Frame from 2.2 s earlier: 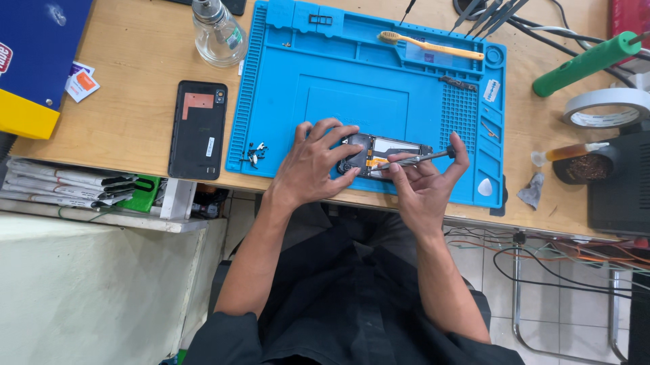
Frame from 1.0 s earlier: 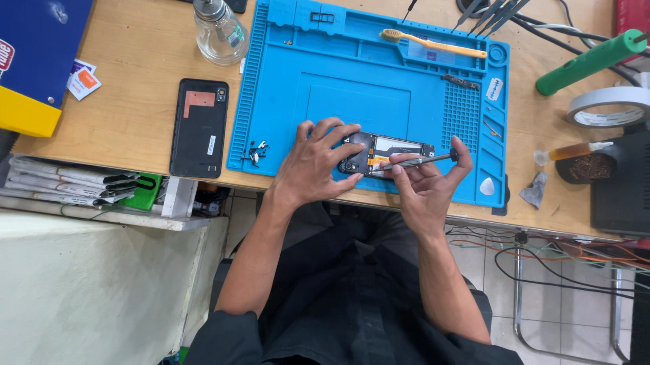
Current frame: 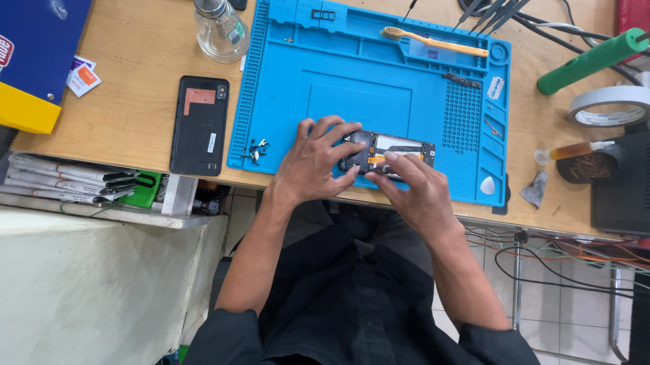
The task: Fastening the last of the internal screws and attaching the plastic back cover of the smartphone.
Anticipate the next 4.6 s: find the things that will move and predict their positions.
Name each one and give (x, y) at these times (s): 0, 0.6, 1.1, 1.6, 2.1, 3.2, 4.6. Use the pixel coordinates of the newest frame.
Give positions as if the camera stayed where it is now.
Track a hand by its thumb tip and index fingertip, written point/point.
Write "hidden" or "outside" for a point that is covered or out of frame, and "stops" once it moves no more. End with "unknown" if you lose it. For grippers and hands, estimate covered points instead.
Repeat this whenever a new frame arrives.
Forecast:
precision screwdriver: (389, 168) (388, 165) (384, 161) (389, 164) (385, 162) (390, 165) (544, 120)
right hand: (373, 175)/(388, 150) (371, 169)/(381, 141) (371, 173)/(379, 137) (371, 169)/(384, 140) (371, 169)/(380, 134) (373, 170)/(385, 139) (529, 112)/(573, 117)

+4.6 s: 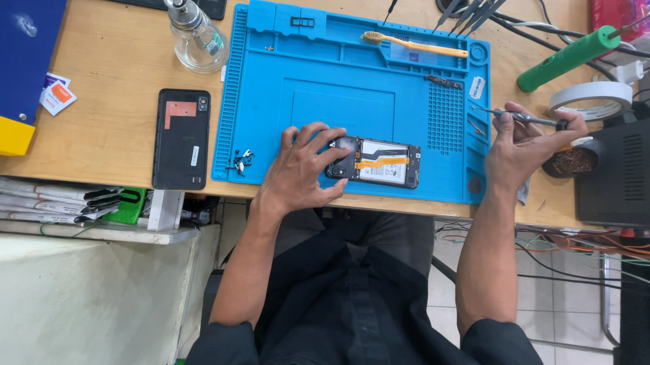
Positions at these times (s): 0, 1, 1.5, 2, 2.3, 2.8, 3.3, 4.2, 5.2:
precision screwdriver: (524, 119) (514, 119) (540, 120) (535, 119) (536, 120) (509, 127) (395, 124) (376, 123) (372, 122)
left hand: (345, 182)/(348, 151) (349, 184)/(349, 149) (363, 171)/(356, 137) (471, 120)/(471, 103) (474, 106)/(468, 106) (438, 108)/(434, 106) (346, 162)/(346, 140) stops
right hand: (510, 111)/(551, 115) (490, 112)/(538, 110) (525, 110)/(576, 112) (520, 109)/(568, 114) (522, 110)/(572, 115) (487, 119)/(555, 105) (382, 132)/(413, 96) (372, 135)/(366, 119) (370, 130)/(368, 120)

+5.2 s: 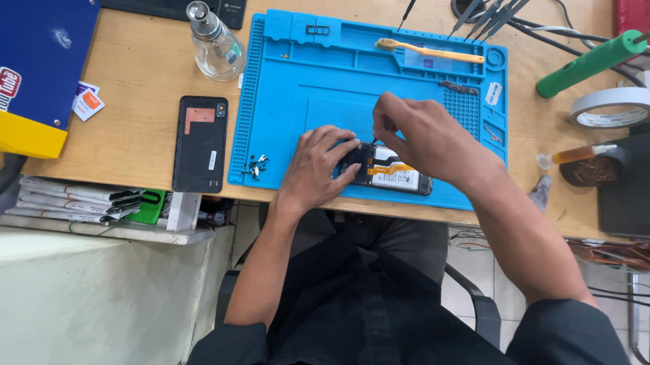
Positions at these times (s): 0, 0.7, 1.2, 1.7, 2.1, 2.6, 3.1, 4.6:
precision screwdriver: (384, 129) (390, 124) (395, 123) (394, 129) (406, 135) (400, 149) (386, 157) (385, 159)
left hand: (358, 166)/(358, 144) (360, 161)/(361, 144) (364, 159)/(367, 142) (370, 150)/(370, 144) (373, 153)/(371, 146) (356, 136)/(355, 139) (351, 127)/(350, 131) (358, 143)/(356, 145)
right hand: (381, 137)/(380, 127) (375, 135)/(388, 118) (388, 134)/(400, 112) (390, 141)/(393, 121) (400, 148)/(416, 131) (394, 160)/(405, 146) (385, 167)/(389, 156) (386, 166)/(380, 153)

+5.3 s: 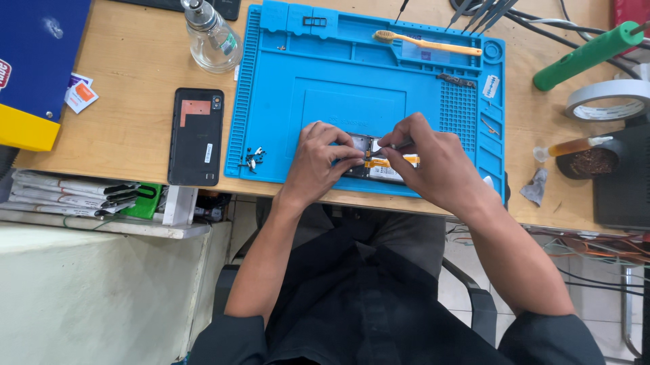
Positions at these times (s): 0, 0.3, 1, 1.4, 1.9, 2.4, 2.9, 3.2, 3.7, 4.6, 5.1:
precision screwdriver: (391, 147) (395, 149) (401, 157) (391, 165) (381, 172) (379, 167) (384, 162) (385, 165) (385, 162) (402, 148) (407, 148)
left hand: (362, 160)/(361, 157) (363, 159)/(362, 157) (365, 157)/(360, 156) (364, 158)/(360, 157) (363, 159)/(359, 159) (361, 160)/(356, 157) (362, 161)/(354, 158) (361, 159)/(355, 159) (363, 176)/(358, 175) (359, 165)/(354, 164) (362, 182)/(359, 167)
right hand: (386, 156)/(395, 143) (390, 154)/(403, 145) (394, 163)/(410, 154) (387, 171)/(398, 165) (374, 178)/(373, 174) (381, 171)/(371, 165) (380, 170)/(381, 153) (376, 168)/(389, 159) (383, 170)/(385, 154) (396, 155)/(411, 149) (397, 153)/(416, 147)

